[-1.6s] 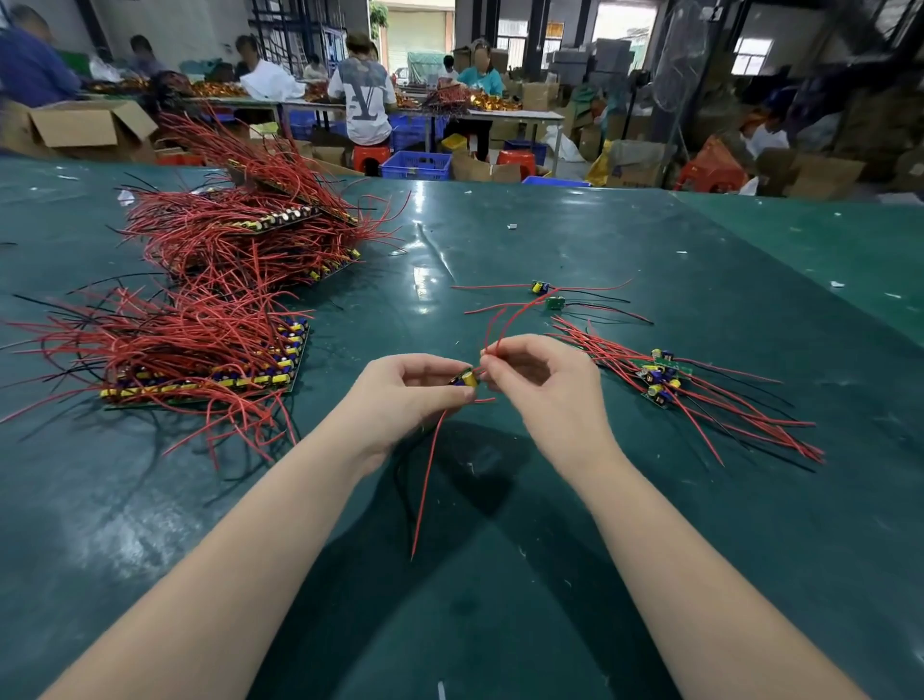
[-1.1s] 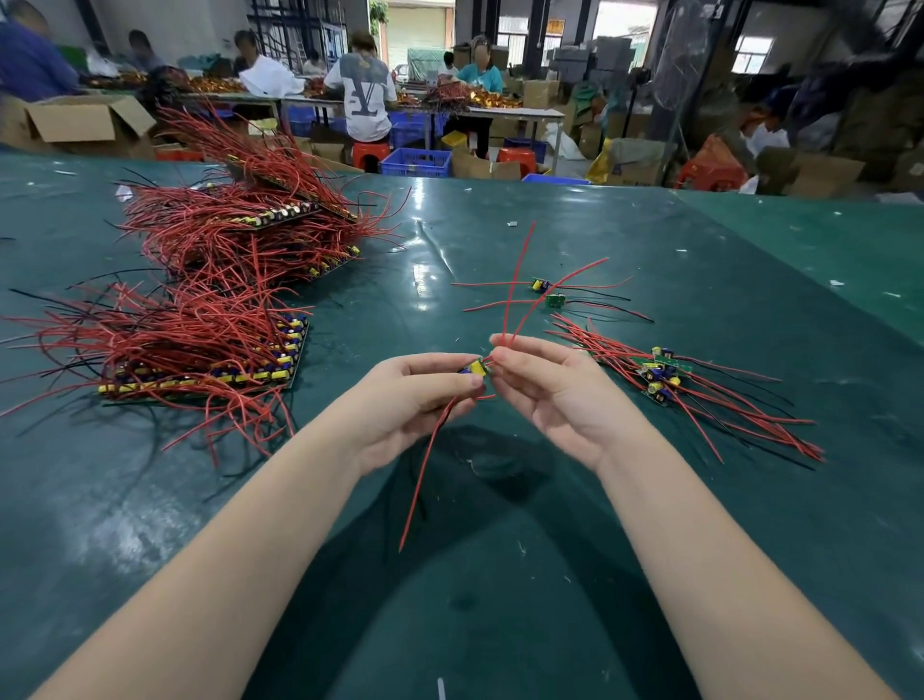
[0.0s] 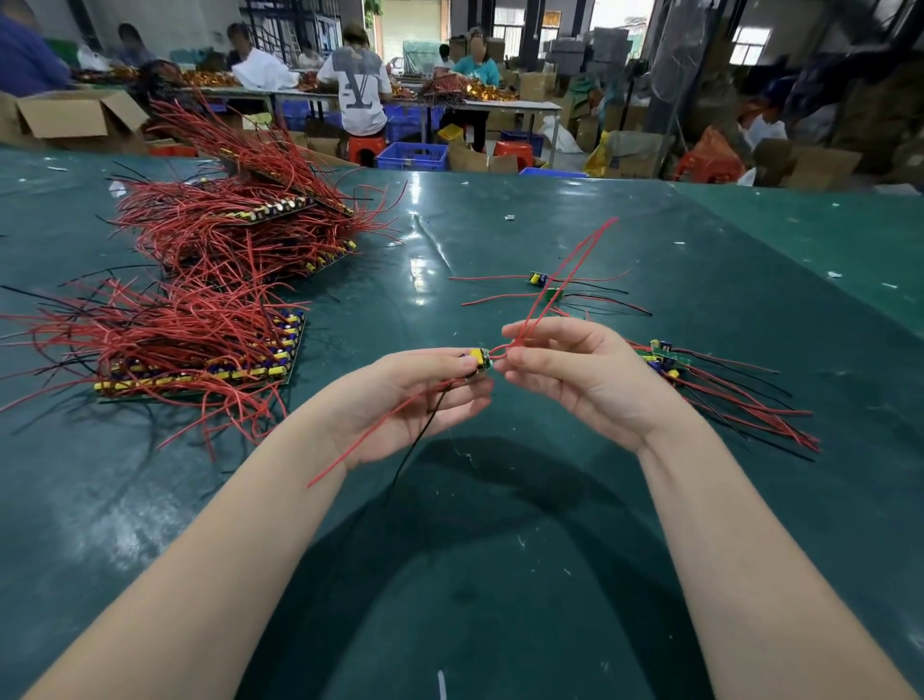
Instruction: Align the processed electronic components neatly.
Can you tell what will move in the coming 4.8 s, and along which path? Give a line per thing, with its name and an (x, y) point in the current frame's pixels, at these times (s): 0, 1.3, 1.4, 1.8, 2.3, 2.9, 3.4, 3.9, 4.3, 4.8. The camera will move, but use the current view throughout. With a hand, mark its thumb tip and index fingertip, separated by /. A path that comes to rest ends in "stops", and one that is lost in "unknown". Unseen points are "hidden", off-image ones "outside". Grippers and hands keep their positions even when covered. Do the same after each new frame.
small circuit board with red and black wires: (479, 359) (481, 353) (482, 356) (473, 360) (466, 359) (453, 354) (451, 357) (440, 352) (443, 357) (453, 357)
left hand: (474, 366)/(499, 359) (480, 367)/(490, 350) (482, 373)/(489, 352) (475, 374)/(480, 354) (468, 373)/(474, 355) (451, 364)/(461, 354) (451, 367)/(462, 361) (439, 364)/(452, 349) (442, 369)/(453, 355) (452, 368)/(465, 357)
right hand: (516, 359)/(506, 336) (515, 337)/(511, 332) (508, 343)/(508, 339) (514, 333)/(514, 331) (526, 333)/(526, 332) (576, 310)/(575, 306) (588, 306)/(578, 300) (586, 309)/(579, 322) (577, 314)/(571, 327) (587, 302)/(577, 317)

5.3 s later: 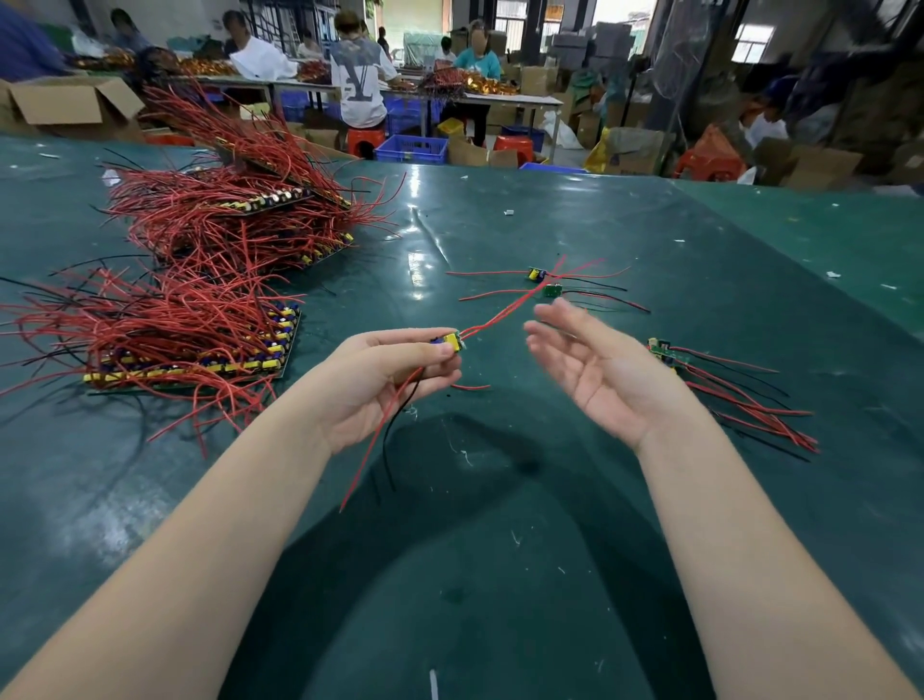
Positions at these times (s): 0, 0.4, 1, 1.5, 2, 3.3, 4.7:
small circuit board with red and black wires: (449, 342) (467, 358) (468, 362) (466, 369) (466, 372) (485, 355) (533, 312)
left hand: (447, 356)/(459, 343) (467, 371)/(480, 359) (469, 376)/(477, 357) (473, 384)/(482, 361) (473, 381)/(478, 361) (461, 366)/(475, 383) (401, 272)/(465, 311)
right hand: (555, 305)/(538, 311) (506, 341)/(501, 337) (500, 336)/(504, 335) (504, 342)/(504, 333) (498, 351)/(500, 350) (576, 292)/(564, 299) (526, 309)/(527, 316)

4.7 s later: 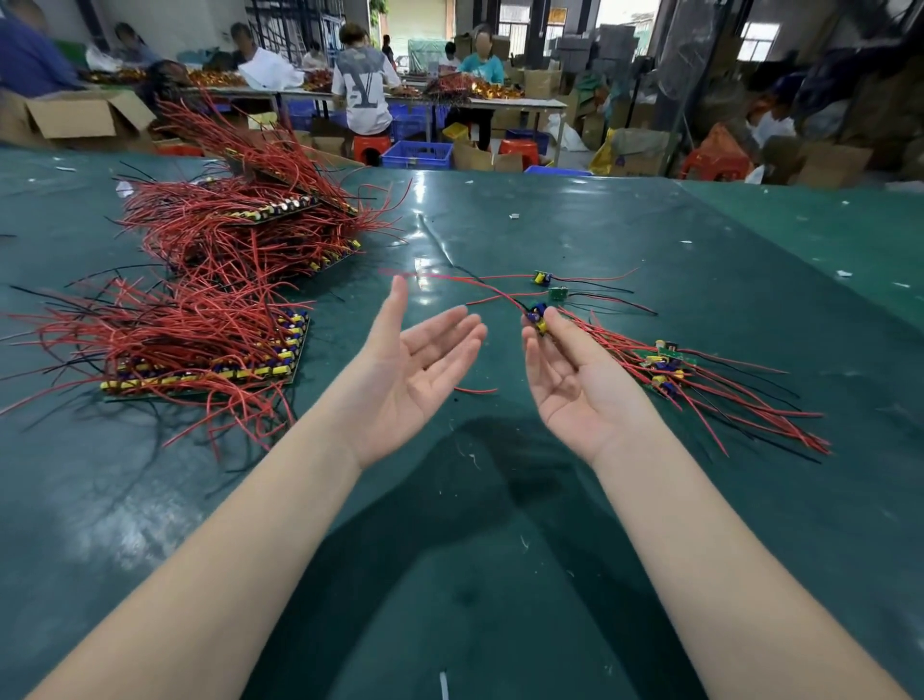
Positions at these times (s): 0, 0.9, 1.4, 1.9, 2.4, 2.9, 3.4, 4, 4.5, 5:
small circuit board with red and black wires: (539, 316) (461, 366) (495, 352) (497, 347) (473, 354) (463, 356) (470, 362) (474, 359) (462, 343) (465, 337)
left hand: (408, 279)/(472, 315) (382, 338)/(399, 331) (392, 291)/(425, 293) (388, 299)/(435, 299) (379, 285)/(412, 295) (431, 331)/(443, 322) (422, 327)/(442, 321) (442, 336)/(447, 342) (423, 325)/(422, 333) (425, 323)/(424, 331)
right hand: (532, 313)/(532, 320) (461, 366)/(459, 363) (496, 347)/(491, 353) (501, 341)/(493, 346) (479, 351)/(469, 355) (469, 355)/(463, 354) (475, 358)/(469, 360) (480, 357)/(470, 357) (486, 349)/(479, 346) (492, 347)/(491, 346)

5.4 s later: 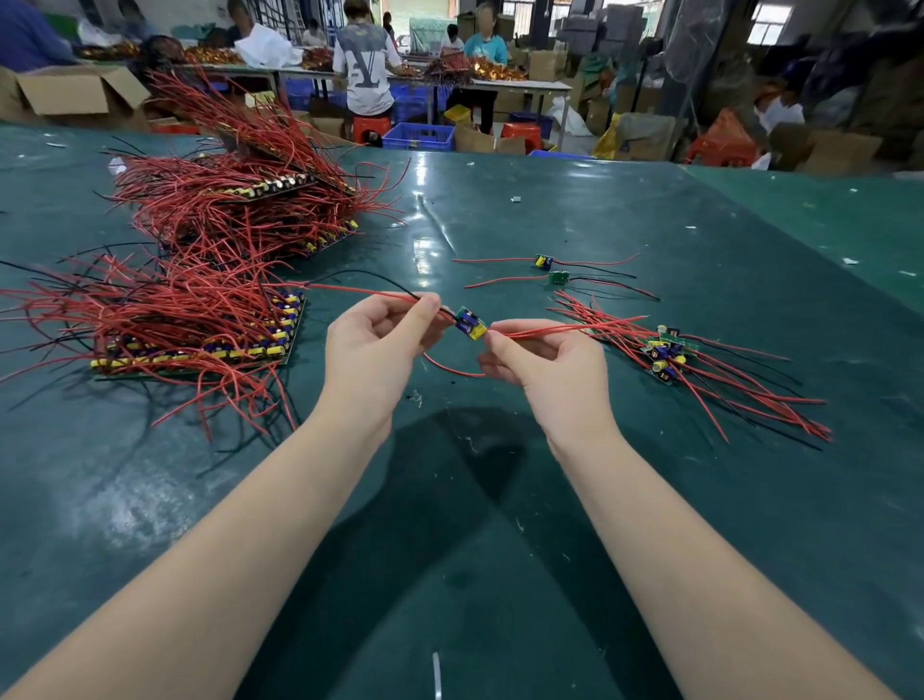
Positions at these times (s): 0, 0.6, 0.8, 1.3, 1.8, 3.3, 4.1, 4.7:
small circuit board with red and black wires: (469, 323) (469, 319) (472, 320) (482, 318) (484, 315) (481, 317) (492, 298) (487, 309)
left hand: (431, 299)/(432, 306) (427, 301)/(430, 312) (432, 306)/(432, 314) (439, 311)/(439, 317) (441, 311)/(442, 312) (414, 302)/(424, 304) (408, 297)/(421, 302) (393, 302)/(416, 305)
right hand: (491, 340)/(492, 335) (487, 336)/(490, 315) (494, 331)/(491, 319) (501, 328)/(497, 316) (512, 318)/(501, 308) (531, 324)/(528, 324) (541, 311)/(541, 309) (536, 315)/(536, 315)

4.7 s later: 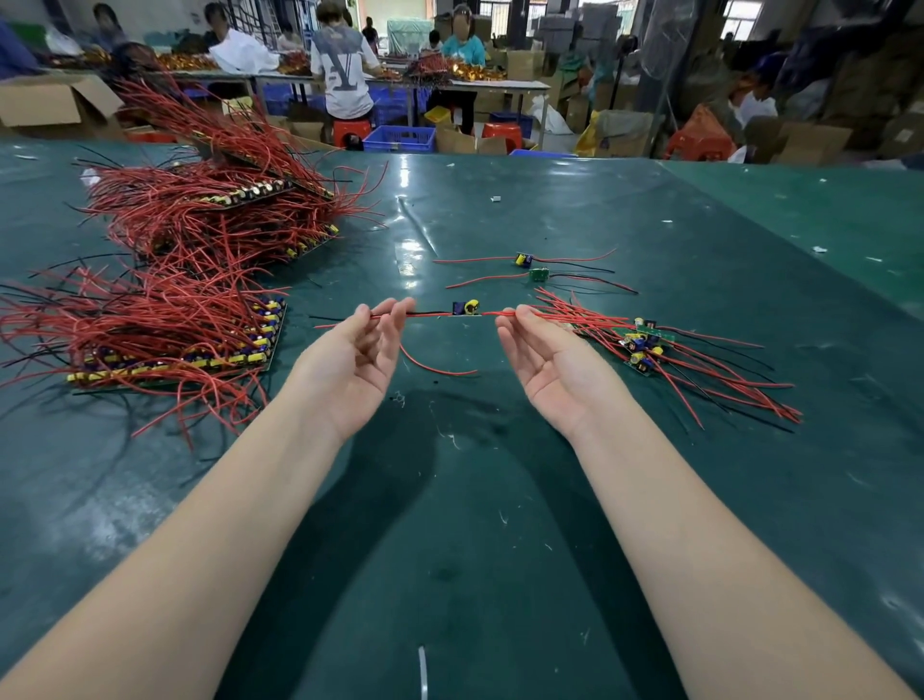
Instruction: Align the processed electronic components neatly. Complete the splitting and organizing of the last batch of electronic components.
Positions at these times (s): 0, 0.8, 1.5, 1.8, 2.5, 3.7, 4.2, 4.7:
small circuit board with red and black wires: (465, 307) (459, 310) (458, 315) (472, 310) (475, 306) (679, 346) (656, 339) (656, 339)
left hand: (371, 304)/(394, 306) (342, 302)/(378, 312) (323, 313)/(364, 308) (326, 308)/(368, 304) (331, 302)/(366, 298) (266, 303)/(293, 278) (256, 361)/(261, 345) (275, 362)/(285, 344)
right hand: (513, 311)/(513, 311) (536, 304)/(518, 310) (570, 310)/(555, 310) (598, 305)/(575, 302) (597, 282)/(567, 290) (638, 335)/(635, 319) (573, 326)/(568, 313) (513, 325)/(509, 316)

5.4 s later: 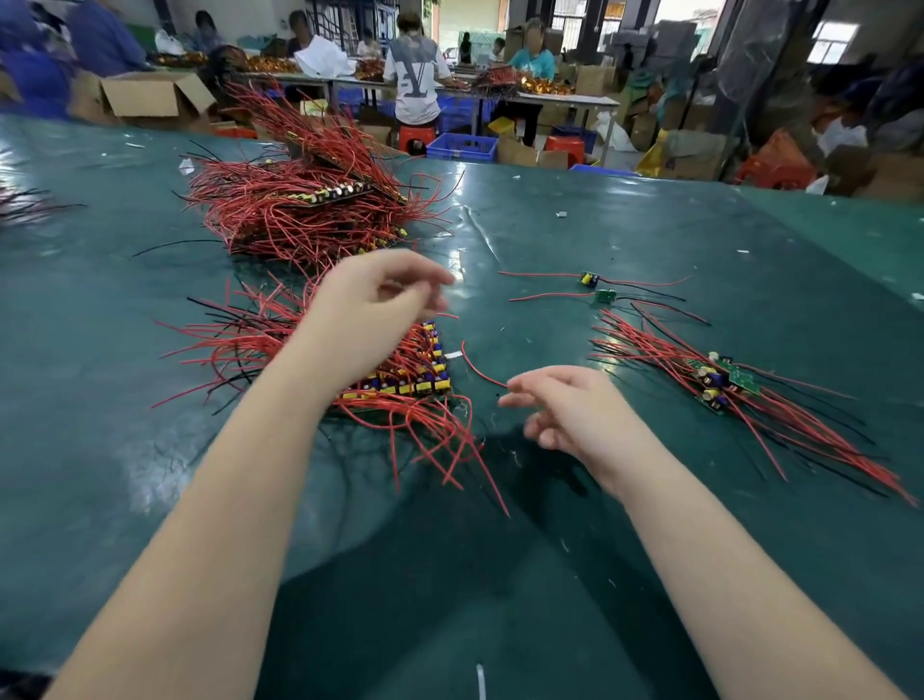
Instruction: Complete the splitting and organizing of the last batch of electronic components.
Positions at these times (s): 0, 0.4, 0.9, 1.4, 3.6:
circuit board panel with red wires: (349, 346) (346, 349) (343, 348) (363, 346) (476, 302)
left hand: (421, 289)/(453, 284) (406, 367)/(437, 372) (411, 405)/(427, 400) (446, 369)/(444, 388) (313, 246)/(325, 195)
right hand: (522, 382)/(506, 392) (465, 412)/(480, 447) (471, 395)/(473, 421) (466, 361)/(448, 382) (566, 303)/(529, 324)

